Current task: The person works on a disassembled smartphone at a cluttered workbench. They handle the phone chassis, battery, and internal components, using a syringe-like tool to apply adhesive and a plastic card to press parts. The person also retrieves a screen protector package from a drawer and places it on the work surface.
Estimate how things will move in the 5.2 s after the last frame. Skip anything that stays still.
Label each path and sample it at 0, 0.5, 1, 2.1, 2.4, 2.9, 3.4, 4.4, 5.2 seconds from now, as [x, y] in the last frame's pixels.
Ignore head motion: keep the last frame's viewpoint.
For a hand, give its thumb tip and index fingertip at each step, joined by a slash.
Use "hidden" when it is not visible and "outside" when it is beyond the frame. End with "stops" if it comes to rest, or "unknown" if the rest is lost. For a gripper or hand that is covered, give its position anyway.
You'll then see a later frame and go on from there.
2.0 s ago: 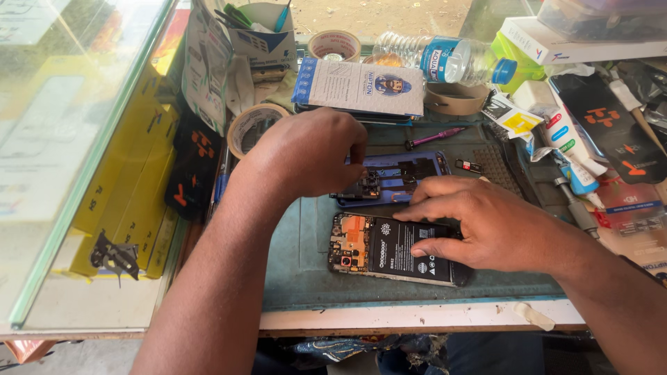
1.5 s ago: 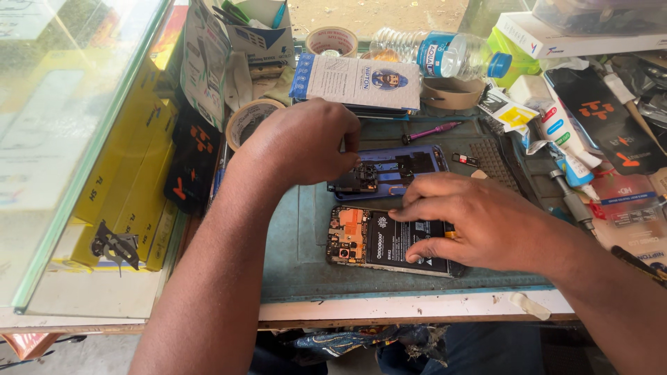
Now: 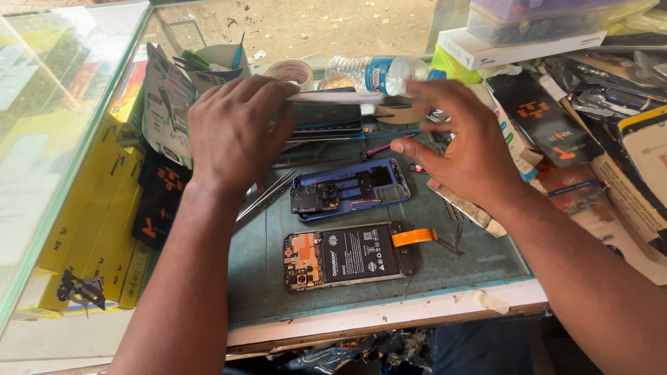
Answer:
white Nipton screen sleeve: [325, 98] [357, 116] [303, 111] [259, 90] [337, 177] [373, 173] [331, 130] [339, 130] [409, 255]
black replacement screen with flex cable: hidden hidden hidden [444, 101] [450, 26] [390, 63] [367, 91] [380, 131] [439, 230]
left hand: [286, 102]/[289, 93] [332, 125]/[273, 37] [348, 173]/[301, 31] [242, 68]/[291, 65] [343, 155]/[366, 164] [362, 148]/[375, 149] [308, 95]/[333, 96] [336, 111]/[350, 108] [154, 56]/[258, 54]
right hand: [395, 148]/[404, 89] [414, 127]/[404, 112] [401, 143]/[376, 143] [494, 85]/[510, 70] [502, 58]/[504, 46] [452, 93]/[441, 83] [421, 124]/[419, 97] [375, 187]/[393, 126] [459, 273]/[442, 216]

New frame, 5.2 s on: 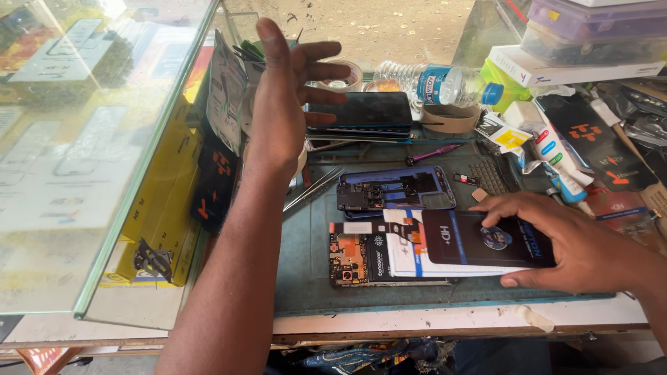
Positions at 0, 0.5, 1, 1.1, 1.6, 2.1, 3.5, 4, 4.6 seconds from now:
white Nipton screen sleeve: [453, 260] [459, 263] [451, 262] [455, 264] [461, 263] [462, 284] stops
black replacement screen with flex cable: [488, 239] [494, 243] [482, 246] [484, 248] [489, 248] [522, 229] stops
left hand: [259, 35]/[333, 46] [349, 50]/[369, 78] [385, 113]/[363, 107] [384, 119]/[361, 111] [384, 135]/[361, 125] [383, 135]/[358, 122] [382, 144]/[359, 128] stops
right hand: [502, 284]/[487, 225] [511, 294]/[481, 225] [468, 289]/[439, 238] [475, 291]/[445, 242] [476, 284]/[442, 230] [391, 259]/[374, 246] [394, 265]/[367, 245] [386, 264]/[364, 244] [385, 255]/[368, 239]

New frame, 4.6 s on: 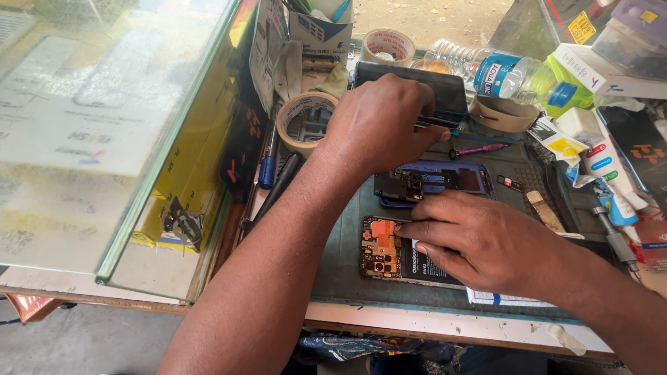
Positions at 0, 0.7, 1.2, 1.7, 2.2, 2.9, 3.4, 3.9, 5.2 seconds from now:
left hand: [444, 136]/[415, 111] [449, 136]/[422, 110] [567, 141]/[542, 101] [417, 364]/[403, 316] [423, 372]/[410, 285] [429, 365]/[408, 278] [433, 371]/[408, 280] [428, 367]/[410, 282] [422, 366]/[409, 283]
right hand: [426, 253]/[409, 234] [426, 256]/[410, 234] [430, 254]/[411, 237] [431, 260]/[411, 242] [430, 271]/[401, 241] [439, 271]/[402, 240] [436, 274]/[400, 239] [435, 272]/[397, 239] [437, 278]/[399, 241]

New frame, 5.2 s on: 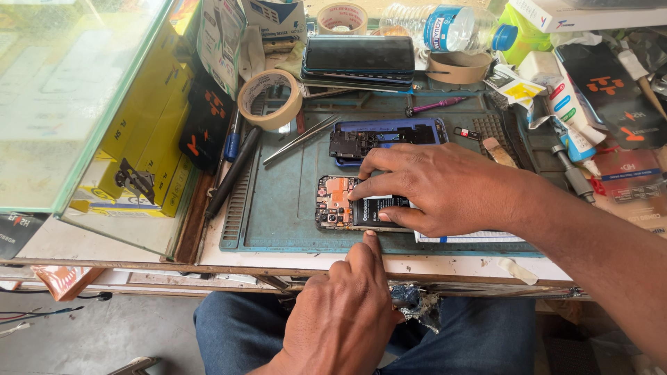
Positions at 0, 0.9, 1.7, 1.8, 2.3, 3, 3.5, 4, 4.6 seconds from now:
left hand: [384, 307]/[364, 232] [401, 332]/[367, 231] [403, 334]/[366, 230] [403, 332]/[366, 230] [405, 334]/[365, 232] [406, 335]/[365, 231] [399, 334]/[367, 235] [392, 183]/[368, 135] [403, 102]/[391, 92]
right hand: [385, 223]/[350, 194] [384, 225]/[352, 194] [383, 225]/[350, 193] [383, 225]/[350, 193] [384, 226]/[350, 194] [385, 224]/[349, 193] [391, 214]/[356, 191] [492, 130]/[467, 91] [509, 97]/[504, 85]

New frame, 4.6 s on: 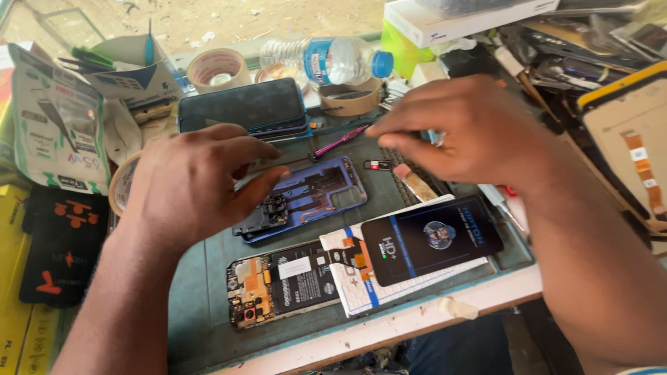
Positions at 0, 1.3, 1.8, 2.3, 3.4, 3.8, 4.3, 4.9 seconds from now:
flat tape-wrapped pry tool: [416, 183] [416, 183] [416, 183] [416, 183] [427, 132] [453, 95] [440, 68] [412, 85]
left hand: [284, 172]/[270, 161] [304, 191]/[294, 179] [299, 189]/[296, 174] [295, 186]/[292, 172] [296, 189]/[294, 178] [298, 190]/[294, 179] [300, 190]/[295, 179] [299, 191]/[300, 177]
right hand: [387, 146]/[380, 133] [383, 159]/[383, 151] [382, 165]/[402, 155] [393, 147]/[396, 139] [416, 112]/[432, 104] [458, 55]/[477, 56] [467, 29]/[478, 35] [445, 50]/[452, 46]

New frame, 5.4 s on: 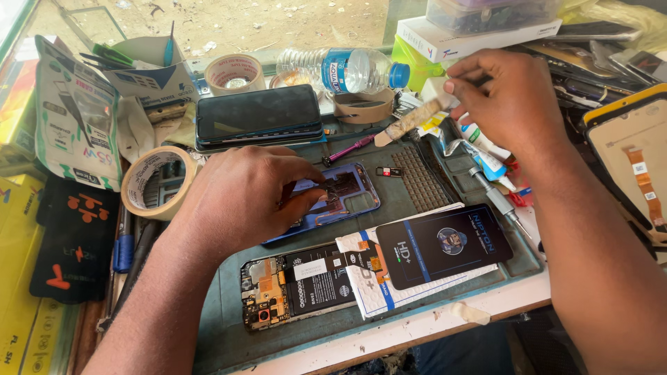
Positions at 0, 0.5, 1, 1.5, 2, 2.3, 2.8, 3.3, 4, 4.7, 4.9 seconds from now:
blue and white glue tube: [489, 164] [489, 162] [473, 136] [460, 138] [459, 143] [460, 137] [461, 128] [463, 140] hidden hidden hidden
right hand: [450, 88]/[452, 80] [451, 144]/[458, 124] [471, 123]/[478, 103] [447, 117]/[456, 105] [424, 159]/[425, 152] [428, 158]/[431, 152] [463, 152]/[469, 144] [467, 137]/[483, 125] [419, 160]/[414, 152] [410, 168]/[401, 154] [414, 170]/[403, 155]

